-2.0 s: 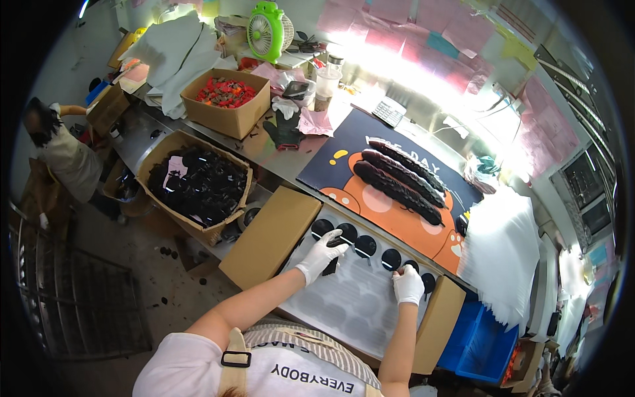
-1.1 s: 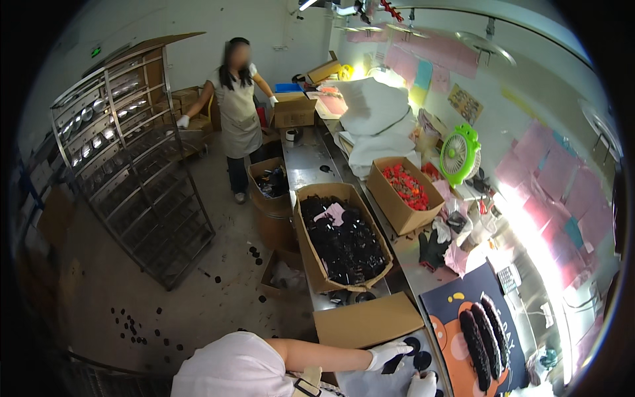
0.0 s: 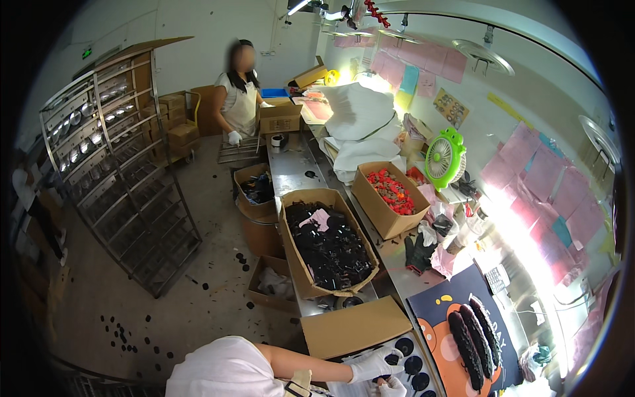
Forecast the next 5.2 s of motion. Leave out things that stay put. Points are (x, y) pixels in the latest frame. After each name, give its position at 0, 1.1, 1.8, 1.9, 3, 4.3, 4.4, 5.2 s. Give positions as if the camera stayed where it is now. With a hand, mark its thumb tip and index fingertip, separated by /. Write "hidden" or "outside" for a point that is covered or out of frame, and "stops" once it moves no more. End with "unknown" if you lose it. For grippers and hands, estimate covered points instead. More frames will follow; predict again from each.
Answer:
stack of black lenses: (388, 365) (384, 375) (346, 359) (347, 360) hidden (364, 339) (364, 339) hidden
left hand: (402, 370)/(401, 356) (394, 381)/(398, 375) (358, 366)/(360, 362) (355, 369)/(358, 360) outside (374, 325)/(379, 328) (375, 325)/(380, 328) outside/(376, 396)
right hand: (381, 380)/(378, 380) (368, 394)/outside (376, 374)/(378, 379) (378, 377)/(380, 383) outside (352, 386)/(354, 388) (353, 387)/(355, 390) outside

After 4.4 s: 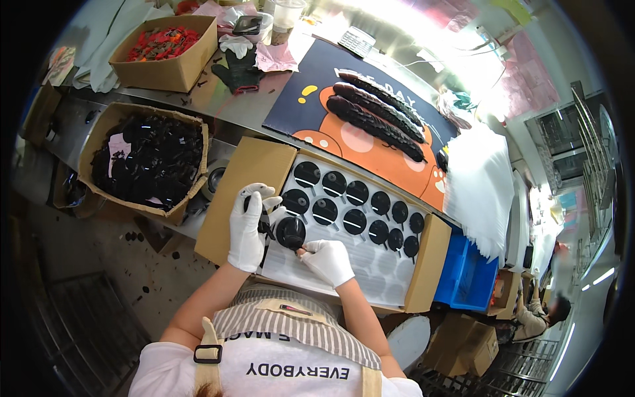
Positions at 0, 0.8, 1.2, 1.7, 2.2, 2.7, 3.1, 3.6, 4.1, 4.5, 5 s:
stack of black lenses: (258, 216) hidden hidden hidden (314, 253) hidden hidden hidden hidden hidden hidden
translucent white foam sheet: hidden hidden hidden hidden hidden hidden hidden hidden (486, 192) (451, 219) (343, 242)
left hand: (252, 194)/(261, 188) (328, 255)/(332, 241) (352, 262)/(363, 247) (373, 261)/(374, 244) (331, 250)/(327, 246) (259, 192)/(251, 173) (303, 268)/(309, 257) (332, 285)/(339, 275) (335, 286)/(336, 276) (363, 266)/(355, 242) (283, 215)/(273, 181)
right hand: (304, 253)/(309, 252) (404, 279)/(405, 282) (394, 270)/(400, 257) (389, 270)/(394, 259) (312, 277)/(313, 273) (314, 285)/(318, 285) (386, 302)/(389, 304) (403, 284)/(404, 283) (441, 198)/(444, 198) (403, 244)/(403, 243) (385, 248)/(388, 234)

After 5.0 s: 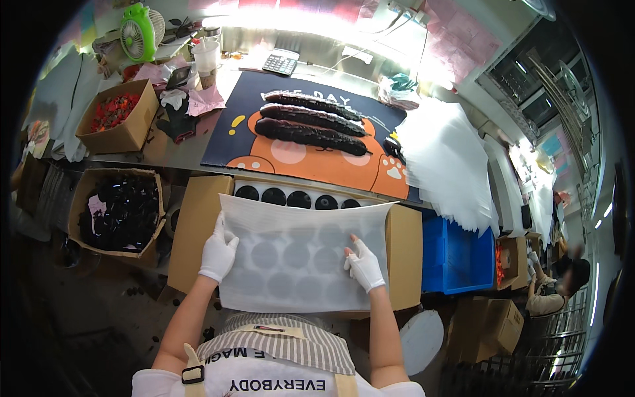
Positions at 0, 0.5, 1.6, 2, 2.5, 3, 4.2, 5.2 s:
stack of black lenses: (312, 136) (312, 136) (310, 139) (275, 136) (259, 161) (259, 194) (249, 261) (236, 272)
left hand: (237, 239)/(222, 211) (279, 249)/(281, 221) (270, 152)/(260, 121) (274, 149)/(259, 125) (277, 170)/(235, 143) (270, 191)/(251, 174) (255, 249)/(254, 232) (234, 256)/(240, 249)
right hand: (347, 251)/(349, 236) (347, 251)/(350, 238) (367, 153)/(366, 145) (278, 129)/(283, 118) (278, 139)/(273, 153) (284, 197)/(283, 198) (354, 223)/(362, 225) (262, 246)/(269, 244)

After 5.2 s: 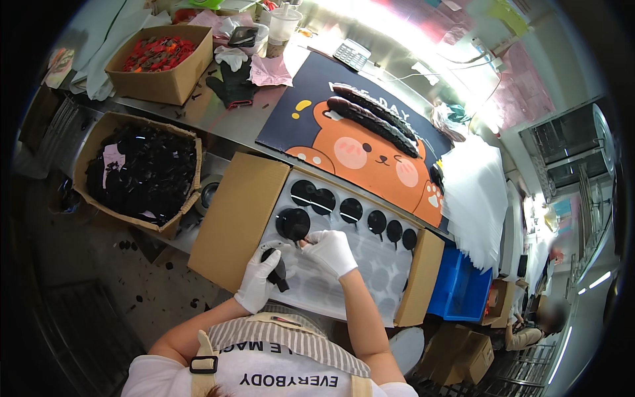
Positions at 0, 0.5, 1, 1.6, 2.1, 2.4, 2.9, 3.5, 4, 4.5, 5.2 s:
stack of black lenses: (274, 268) (280, 257) (298, 261) (249, 232) (280, 278) (284, 272) (290, 261) hidden hidden hidden hidden
left hand: (276, 251)/(281, 244) (285, 245)/(289, 232) (305, 255)/(307, 243) (254, 219)/(258, 211) (283, 280)/(289, 259) (297, 274)/(296, 251) (305, 256)/(302, 256) (269, 217)/(266, 199) (267, 275)/(278, 263) (289, 269)/(300, 249) (323, 230)/(323, 202)
right hand: (304, 244)/(308, 243) (394, 272)/(399, 271) (304, 283)/(306, 279) (343, 280)/(348, 281) (373, 285)/(380, 279) (334, 246)/(341, 247) (296, 288)/(295, 281) (288, 297)/(294, 299) (378, 317)/(381, 320) (339, 307)/(347, 309) (350, 306)/(353, 305)

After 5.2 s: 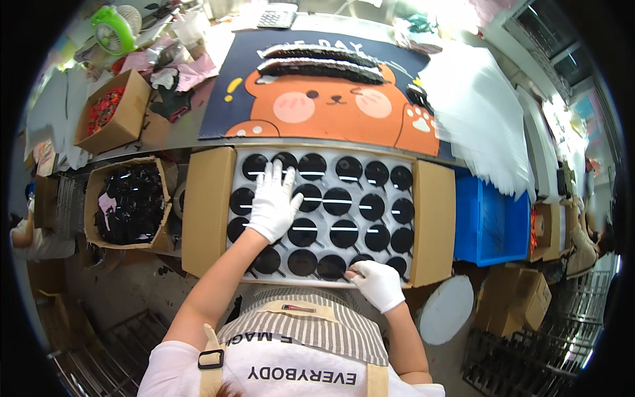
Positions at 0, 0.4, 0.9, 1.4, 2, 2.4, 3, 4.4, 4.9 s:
stack of black lenses: (321, 69) (321, 69) (321, 69) (321, 69) (321, 69) (321, 69) (321, 69) (319, 73) (270, 73)
translucent white foam sheet: hidden (487, 112) (472, 113) (411, 165) (372, 185) (357, 205) (318, 214) (314, 209) (314, 209)
left hand: (298, 197)/(289, 169) (276, 212)/(269, 185) (208, 254)/(202, 238) (264, 267)/(263, 261) (253, 240)/(248, 224) (266, 242)/(257, 215) (246, 218)/(230, 182) (280, 94)/(257, 69) (281, 81)/(268, 68)
right hand: (348, 274)/(354, 271) (447, 152)/(452, 142) (473, 138)/(474, 137) (411, 202)/(413, 202) (387, 230)/(389, 226) (336, 253)/(339, 251) (376, 235)/(385, 217) (387, 84)/(386, 78) (265, 61)/(271, 58)

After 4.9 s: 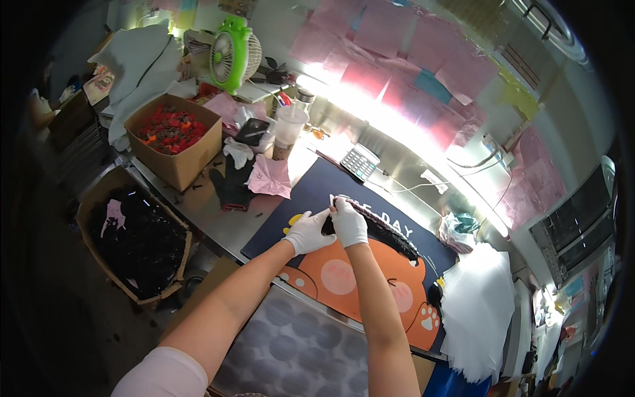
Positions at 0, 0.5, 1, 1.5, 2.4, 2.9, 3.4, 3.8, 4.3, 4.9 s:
stack of black lenses: (329, 223) (340, 284) (283, 332) (236, 329) (289, 357) (281, 350) (275, 353) (254, 362) (239, 370) (277, 348)
left hand: (335, 239)/(329, 215) (335, 297)/(311, 268) (275, 316)/(280, 300) (230, 310)/(239, 298) (291, 344)/(305, 332) (293, 361)/(293, 332) (286, 362)/(288, 339) (266, 357)/(271, 346) (257, 375)/(262, 362) (289, 344)/(292, 326)
right hand: (330, 208)/(336, 207) (367, 272)/(360, 270) (313, 333)/(314, 335) (298, 301)/(297, 276) (279, 366)/(296, 353) (286, 368)/(299, 358) (284, 373)/(285, 370) (284, 378)/(288, 379) (351, 350)/(359, 353) (337, 350)/(344, 351)

